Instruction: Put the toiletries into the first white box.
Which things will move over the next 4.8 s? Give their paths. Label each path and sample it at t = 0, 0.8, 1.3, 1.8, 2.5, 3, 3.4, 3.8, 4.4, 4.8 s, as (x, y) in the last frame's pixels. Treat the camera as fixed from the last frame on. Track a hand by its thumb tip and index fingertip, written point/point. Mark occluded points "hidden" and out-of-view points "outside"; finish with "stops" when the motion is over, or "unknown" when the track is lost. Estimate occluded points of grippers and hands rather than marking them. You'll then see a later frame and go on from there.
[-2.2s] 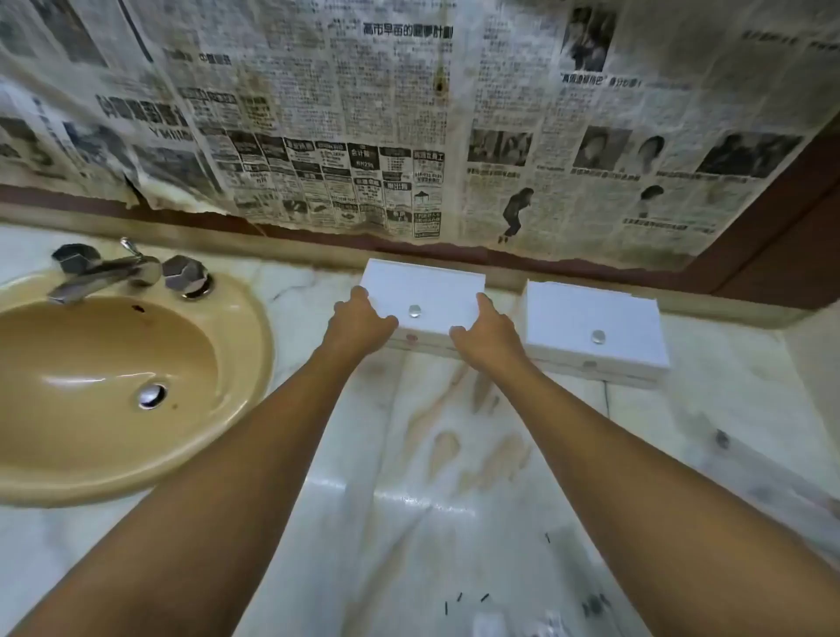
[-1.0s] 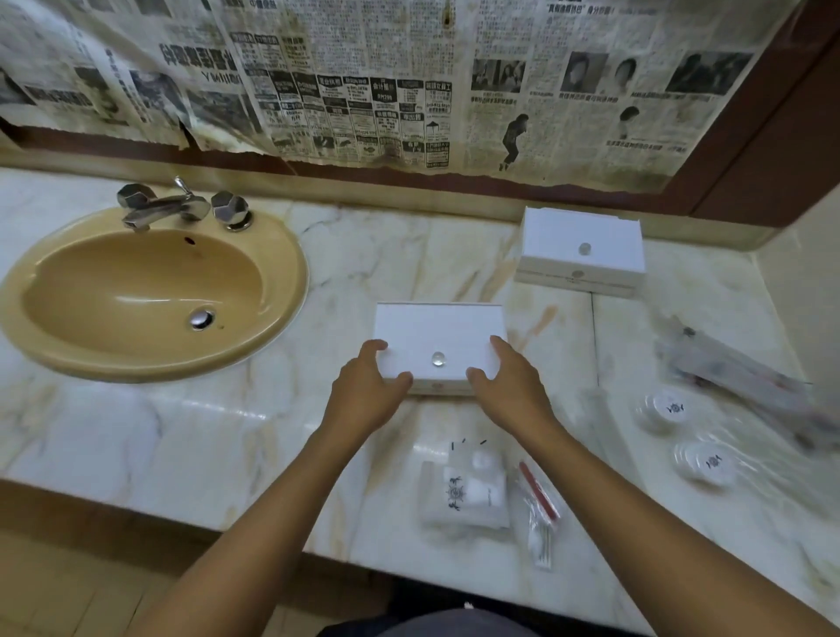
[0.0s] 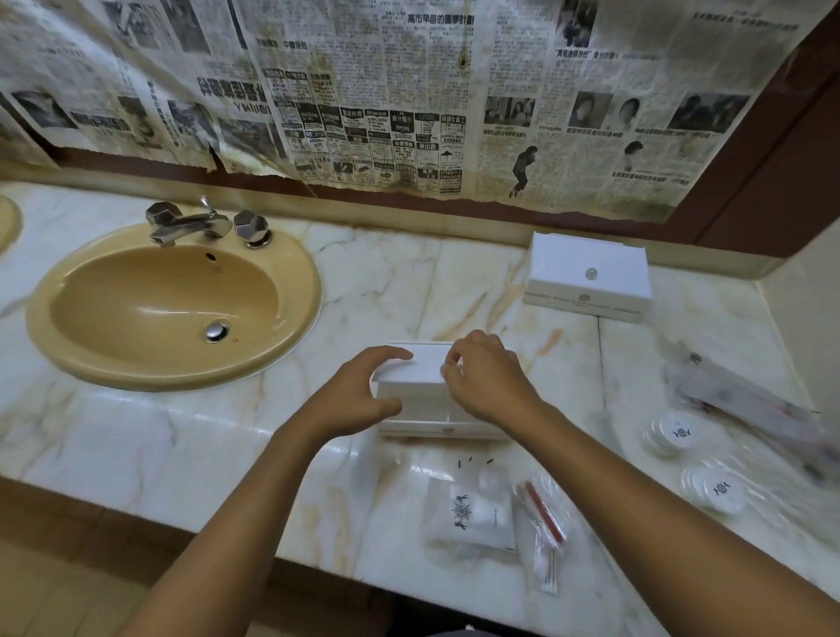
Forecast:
white lidded box: (430, 394) (451, 374) stops
frosted sachet with black logo: (472, 515) (472, 515) (450, 481) (434, 353) (418, 394) (401, 408) (403, 408) (399, 408) (400, 408) (415, 409)
frosted sachet with white cotton: hidden hidden hidden (480, 491) (480, 491) (480, 491) (480, 491) (480, 491) (480, 491) (474, 510)
left hand: (394, 402)/(411, 357) (403, 324)/(409, 328) (402, 326)/(406, 323) (402, 327)/(411, 330) (400, 331)/(412, 335) (401, 327)/(411, 326) (401, 327)/(411, 325) (400, 327)/(412, 326) (400, 327)/(410, 326) (401, 327)/(404, 347)
right hand: (449, 359)/(451, 364) (436, 458)/(426, 440) (454, 437)/(446, 448) (477, 333)/(460, 326) (410, 363)/(386, 359) (414, 394)/(422, 396) (420, 389)/(414, 392) (419, 394)/(414, 397) (417, 397)/(404, 393) (486, 485)/(459, 477)

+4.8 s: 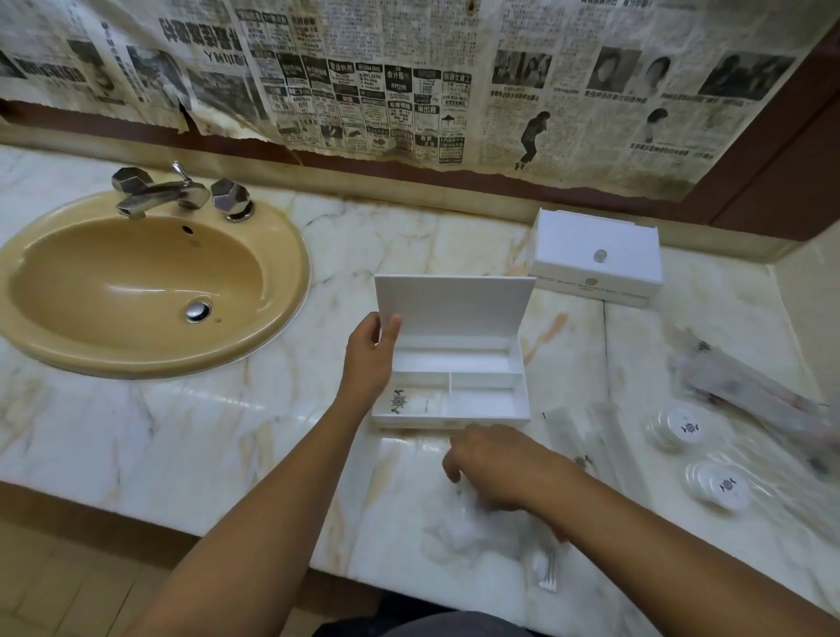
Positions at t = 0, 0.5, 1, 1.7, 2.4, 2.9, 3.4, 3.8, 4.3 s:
frosted sachet with white cotton: (475, 512) (455, 493) (425, 391) (389, 397) (392, 400) (395, 400) (389, 402) (390, 400) (416, 399)
left hand: (397, 313)/(400, 334) (392, 340)/(387, 321) (381, 342)/(384, 322) stops
right hand: (487, 482)/(458, 473) (468, 452)/(473, 455) (427, 363)/(429, 366) (399, 394)/(407, 410) (415, 392)/(426, 400) (425, 380)/(406, 374) (401, 393)/(404, 405) (420, 401)/(413, 402) (454, 458)/(432, 444)

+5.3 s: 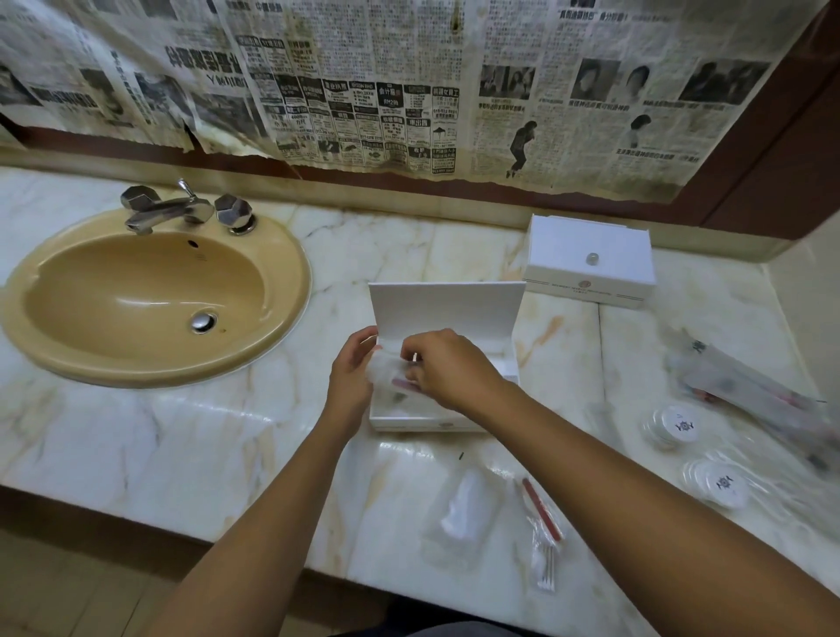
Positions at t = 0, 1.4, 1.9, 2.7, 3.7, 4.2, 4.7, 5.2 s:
frosted sachet with red strip: (398, 378) (386, 397) (413, 402) (413, 402) hidden hidden hidden hidden
frosted sachet with white cotton: (466, 503) (466, 503) (466, 503) (439, 500) (395, 393) (397, 390) (389, 398) (397, 400)
right hand: (402, 374)/(409, 369) (359, 426)/(388, 423) (438, 470)/(422, 457) (448, 479)/(444, 470) (427, 407)/(423, 404) (359, 419)/(389, 413) (373, 415)/(406, 432) (376, 431)/(413, 416)

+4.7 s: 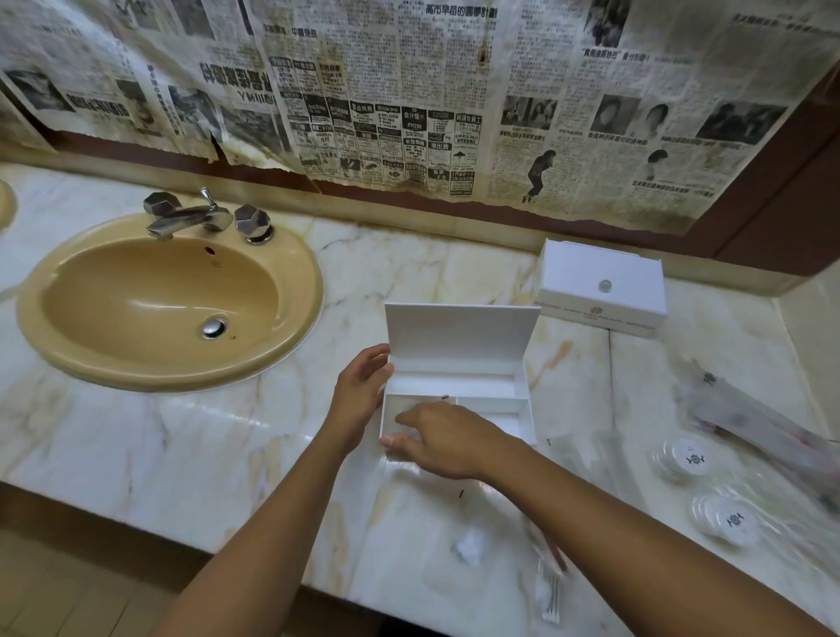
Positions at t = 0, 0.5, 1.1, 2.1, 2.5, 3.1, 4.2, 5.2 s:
frosted sachet with white cotton: (402, 416) (408, 418) (398, 414) (407, 418) (406, 420) (423, 419) hidden hidden
frosted sachet with cotton ball: (466, 549) (466, 549) (466, 549) (466, 549) (466, 549) (461, 552) (405, 413) (419, 413)
right hand: (385, 433)/(416, 451) (386, 449)/(422, 435) (377, 440)/(403, 422) (392, 441)/(431, 420) (398, 435)/(421, 424) (481, 516)/(457, 512) (418, 408)/(422, 393) (363, 465)/(393, 417)

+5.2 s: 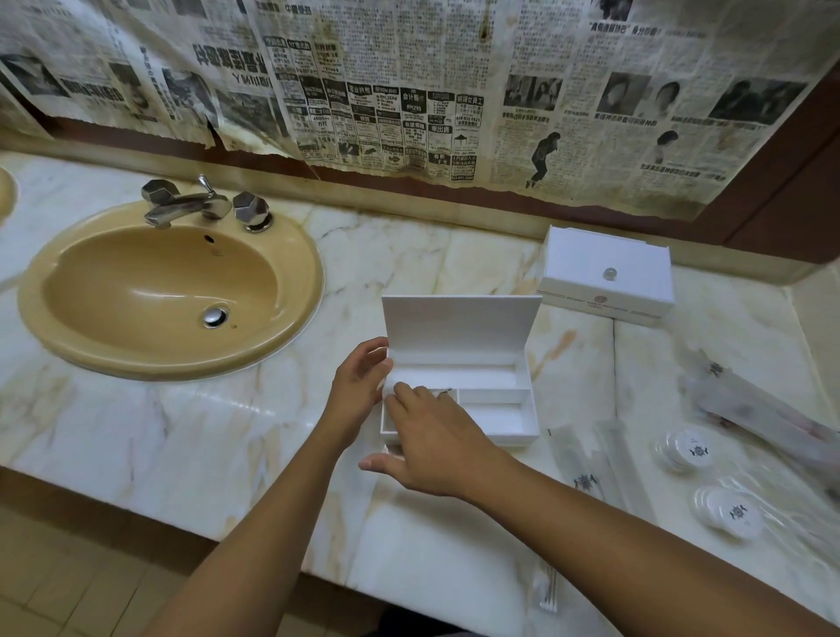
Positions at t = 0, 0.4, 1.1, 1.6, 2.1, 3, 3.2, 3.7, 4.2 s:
wrapped red nail file: (550, 531) (550, 531) (550, 531) (550, 531) (550, 531) (547, 471) (544, 438) (481, 415) (480, 424)
right hand: (360, 456)/(392, 407) (366, 469)/(393, 410) (365, 467)/(390, 409) (364, 452)/(396, 418) (517, 400)/(511, 393) (540, 468)/(538, 465) (538, 437)/(528, 425) (476, 408)/(481, 407) (498, 417)/(471, 410)

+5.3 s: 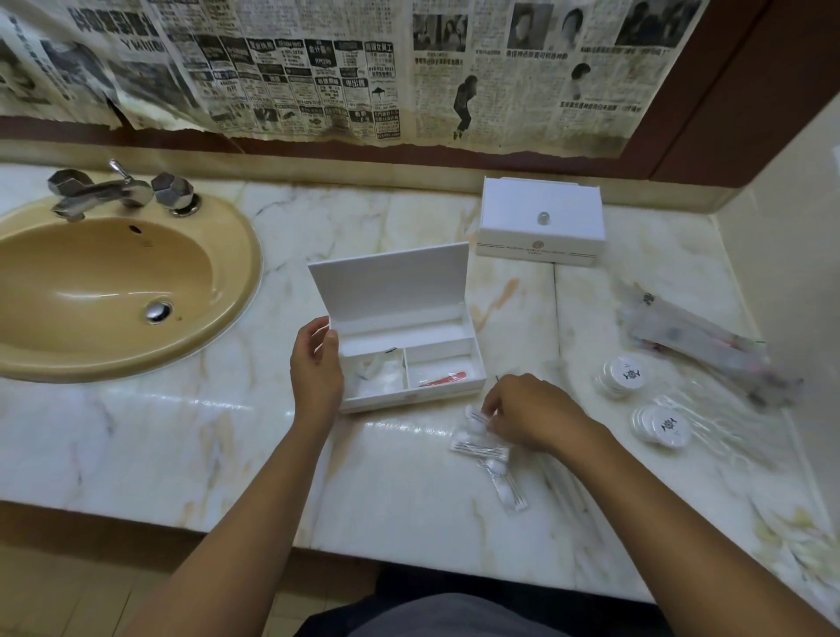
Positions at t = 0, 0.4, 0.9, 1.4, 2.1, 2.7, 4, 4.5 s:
cotton swab packet: (479, 420) (447, 350) (426, 375) (421, 374) (439, 376) stops
cotton swab packet: (478, 449) (478, 449) (478, 449) (478, 449) (463, 435) (420, 364) (438, 367) (438, 367)
cotton swab packet: hidden (474, 426) (474, 426) (474, 426) (474, 426) (474, 426) (472, 433) (451, 444)
right hand: (494, 418)/(483, 419) (458, 342)/(448, 347) (460, 364)/(440, 362) (434, 362)/(429, 359) (489, 430)/(469, 425) (463, 349)/(453, 359) (492, 450)/(488, 433) (474, 408)/(446, 399)

